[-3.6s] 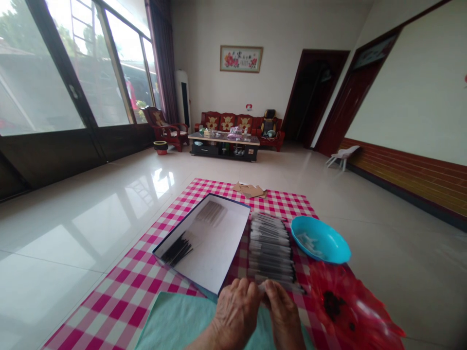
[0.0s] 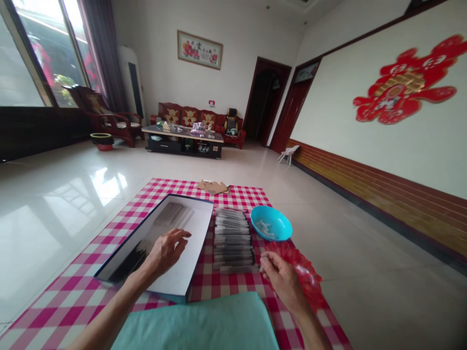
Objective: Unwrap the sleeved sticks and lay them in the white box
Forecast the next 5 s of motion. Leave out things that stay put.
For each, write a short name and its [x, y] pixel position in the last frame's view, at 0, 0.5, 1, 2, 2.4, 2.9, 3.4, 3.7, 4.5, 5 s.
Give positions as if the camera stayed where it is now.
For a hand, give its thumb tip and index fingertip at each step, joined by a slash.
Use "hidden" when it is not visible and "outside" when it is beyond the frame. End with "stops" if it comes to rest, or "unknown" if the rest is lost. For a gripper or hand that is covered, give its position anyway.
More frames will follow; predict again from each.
small translucent end cap: [262, 267] [274, 227] hidden hidden hidden hidden hidden hidden hidden hidden
translucent pen barrel: hidden hidden hidden hidden [215, 260] [212, 263] [210, 269] [208, 273] [202, 279] [207, 272]
left hand: [185, 240]/[191, 238] [186, 250]/[194, 248] [192, 259]/[201, 255] [210, 269]/[216, 264] [202, 264]/[209, 265] [205, 261]/[210, 261] [220, 270]/[220, 274] [218, 272]/[218, 276] [219, 273]/[219, 278] [219, 269]/[218, 273]
right hand: [262, 260]/[261, 258] [273, 225]/[273, 226] [240, 264]/[235, 266] [231, 269]/[220, 267] [232, 259]/[231, 249] [233, 259]/[233, 261] [227, 262]/[226, 270] [228, 267]/[227, 263] [228, 267]/[225, 274] [230, 265]/[226, 268]

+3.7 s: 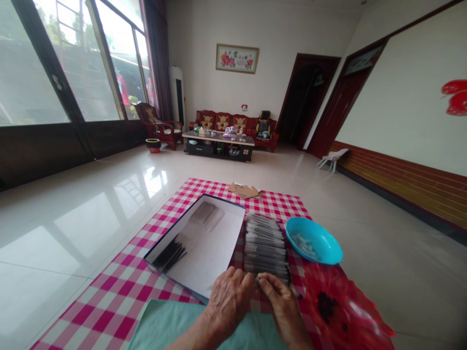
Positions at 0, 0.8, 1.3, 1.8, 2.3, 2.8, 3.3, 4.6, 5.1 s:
shallow white box with blue sides: [198, 243] [197, 241] [195, 241] [194, 237] [195, 232] stops
translucent pen barrel: [239, 282] [233, 286] [237, 281] [229, 267] [227, 268] [224, 280] [226, 273] [216, 280] [216, 280]
left hand: [250, 284]/[250, 289] [251, 286]/[251, 292] [251, 281]/[249, 285] [240, 268]/[238, 272] [241, 268]/[240, 271] [242, 279]/[242, 284] [243, 278]/[240, 281] [236, 281]/[236, 283] [236, 281]/[237, 281]
right hand: [262, 282]/[259, 276] [262, 282]/[258, 288] [263, 280]/[258, 281] [250, 263]/[247, 268] [250, 265]/[247, 268] [254, 274]/[250, 282] [253, 276]/[250, 279] [245, 279]/[242, 272] [245, 280]/[243, 270]

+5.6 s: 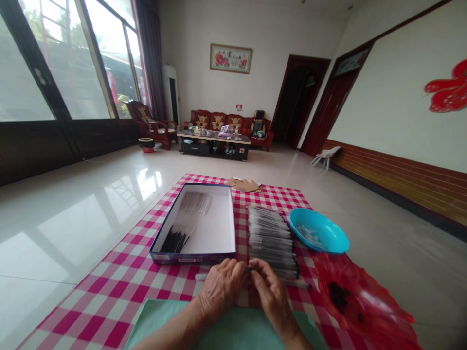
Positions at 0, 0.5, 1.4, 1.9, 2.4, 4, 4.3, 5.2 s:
translucent pen barrel: [221, 274] [221, 275] [221, 278] [224, 278] [221, 277] [219, 273] [225, 271] [257, 267]
thin black pen refill: hidden hidden hidden [254, 274] [260, 274] [191, 241] stops
left hand: [243, 273]/[243, 275] [242, 273]/[244, 274] [244, 276]/[245, 277] [247, 279]/[250, 278] [246, 281]/[247, 281] [241, 287]/[242, 286] [245, 289]/[252, 282] [246, 278]/[256, 269]
right hand: [254, 270]/[250, 264] [253, 272]/[250, 267] [324, 279]/[320, 274] [256, 277]/[250, 275] [266, 276]/[259, 270] [206, 225]/[196, 219] [243, 244]/[239, 242] [264, 265]/[263, 261]

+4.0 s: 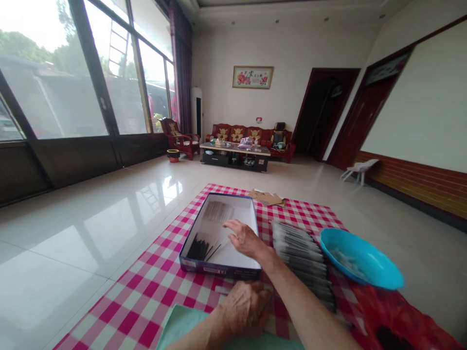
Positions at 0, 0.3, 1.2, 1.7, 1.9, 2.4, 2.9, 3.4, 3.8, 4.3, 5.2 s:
translucent pen barrel: [243, 290] [250, 288] [287, 290] [274, 292] [272, 294] [273, 310] [268, 300] [272, 313] [269, 302] [273, 311] [276, 316]
small translucent end cap: hidden hidden [310, 285] [290, 294] [291, 297] [294, 308] [288, 299] [294, 312] [291, 302] [298, 313] [303, 316]
left hand: [267, 310]/[268, 310] [273, 313]/[280, 306] [276, 300]/[286, 292] [271, 297]/[277, 291] [273, 301]/[278, 295] [285, 308]/[278, 330] [279, 304]/[279, 308] [288, 312]/[280, 326] [279, 305]/[279, 313] [292, 313]/[286, 324] [298, 319]/[301, 337]
right hand: [231, 236]/[221, 230] [271, 261]/[266, 259] [295, 288]/[293, 284] [291, 292]/[286, 294] [289, 291]/[283, 300] [296, 306]/[291, 308] [294, 294]/[290, 302] [301, 312]/[295, 308] [294, 294]/[291, 302] [304, 313]/[302, 311] [312, 315]/[308, 319]

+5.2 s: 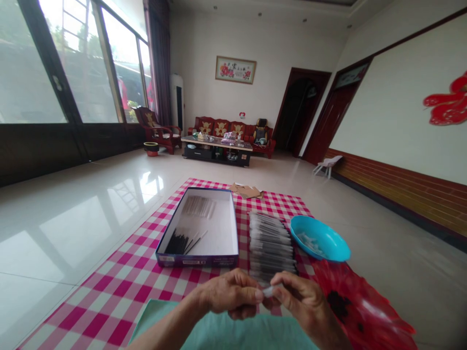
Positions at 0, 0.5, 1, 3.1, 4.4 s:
translucent pen barrel: [247, 294] [247, 282] [247, 289] [211, 206] [214, 200]
small translucent end cap: [269, 291] [270, 275] [316, 254] hidden hidden
left hand: [264, 294]/[267, 308] [262, 282]/[261, 291] [259, 285]/[257, 293] [213, 205]/[210, 202] [224, 207]/[222, 204]
right hand: [275, 289]/[273, 292] [269, 273]/[263, 271] [315, 253]/[308, 247] unknown

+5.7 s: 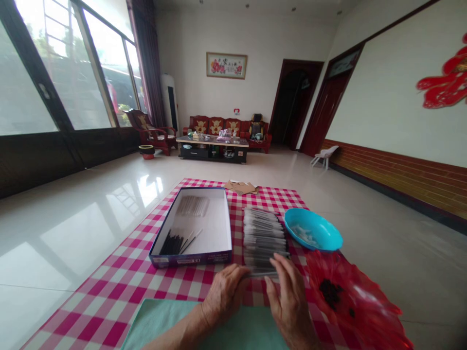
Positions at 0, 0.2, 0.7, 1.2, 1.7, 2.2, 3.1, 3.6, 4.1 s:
translucent pen with black refill: [261, 274] [259, 270] [238, 290] [235, 289] [234, 282] stops
left hand: [246, 279]/[251, 277] [240, 274]/[245, 272] [251, 290]/[256, 285] [249, 288]/[248, 293] [248, 285]/[248, 286] stops
right hand: [269, 280]/[270, 264] [283, 273]/[280, 261] [264, 278]/[264, 288] [259, 282]/[258, 288] [258, 278]/[256, 284] [260, 280]/[256, 277] [258, 284]/[255, 276] stops

